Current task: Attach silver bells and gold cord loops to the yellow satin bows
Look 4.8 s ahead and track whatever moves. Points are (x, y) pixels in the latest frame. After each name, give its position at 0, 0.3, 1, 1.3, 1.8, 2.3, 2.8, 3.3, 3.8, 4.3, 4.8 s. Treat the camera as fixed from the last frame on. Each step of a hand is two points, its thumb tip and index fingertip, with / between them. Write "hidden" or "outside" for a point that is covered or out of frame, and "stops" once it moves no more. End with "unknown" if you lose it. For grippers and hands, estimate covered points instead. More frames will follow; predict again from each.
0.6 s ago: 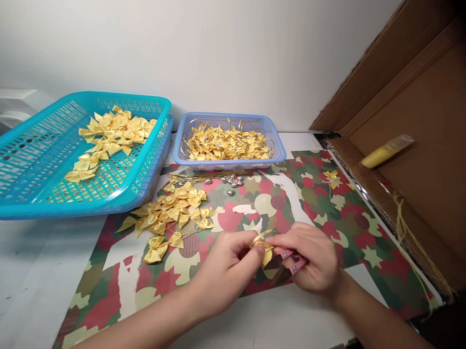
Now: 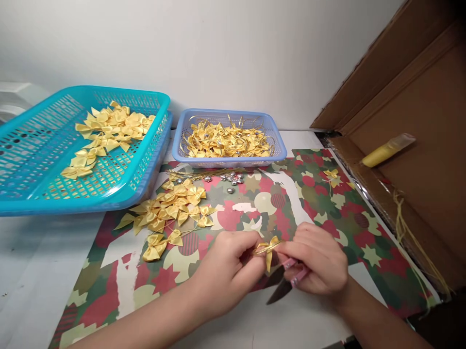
yellow satin bow with gold cord loop: (268, 249) (257, 229) (259, 232) (260, 233) (260, 232) (260, 231) (255, 225) (286, 307) hidden hidden hidden
pink-handled thread snips: (288, 277) (290, 247) (281, 235) (278, 234) (278, 233) (275, 232) (300, 221) (320, 192) (293, 203) (280, 206) (290, 214)
left hand: (260, 251)/(249, 268) (253, 228)/(239, 252) (253, 234)/(241, 259) (254, 235)/(249, 261) (253, 235)/(246, 259) (255, 234)/(245, 259) (248, 223)/(236, 248) (265, 290)/(242, 301) (224, 127)/(219, 129) (198, 133)/(202, 127) (151, 268)/(160, 272)
right hand: (283, 257)/(276, 254) (297, 256)/(287, 250) (280, 235)/(283, 240) (280, 237)/(281, 241) (278, 234)/(280, 240) (276, 234)/(281, 246) (306, 220)/(301, 233) (310, 197)/(311, 216) (283, 202)/(286, 212) (281, 205)/(276, 204) (229, 225)/(226, 225)

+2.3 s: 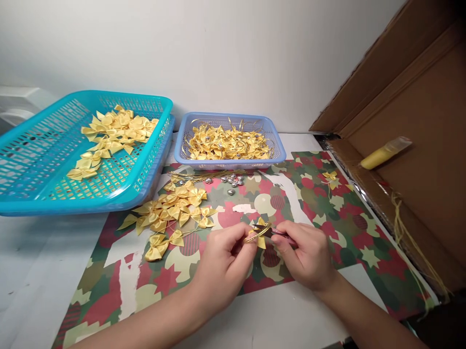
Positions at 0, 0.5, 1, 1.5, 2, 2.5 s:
yellow satin bow with gold cord loop: (259, 232) (255, 225) (284, 305) hidden hidden hidden
pink-handled thread snips: (275, 233) (299, 222) (318, 194) (292, 204) (280, 207) (289, 215)
left hand: (255, 235)/(245, 258) (248, 224)/(236, 248) (264, 288)/(242, 299) (225, 130)/(220, 132) (200, 136)/(204, 130) (153, 267)/(162, 271)
right hand: (276, 234)/(280, 246) (304, 221)/(300, 234) (309, 199)/(310, 217) (282, 203)/(286, 213) (280, 207)/(276, 205) (230, 226)/(227, 226)

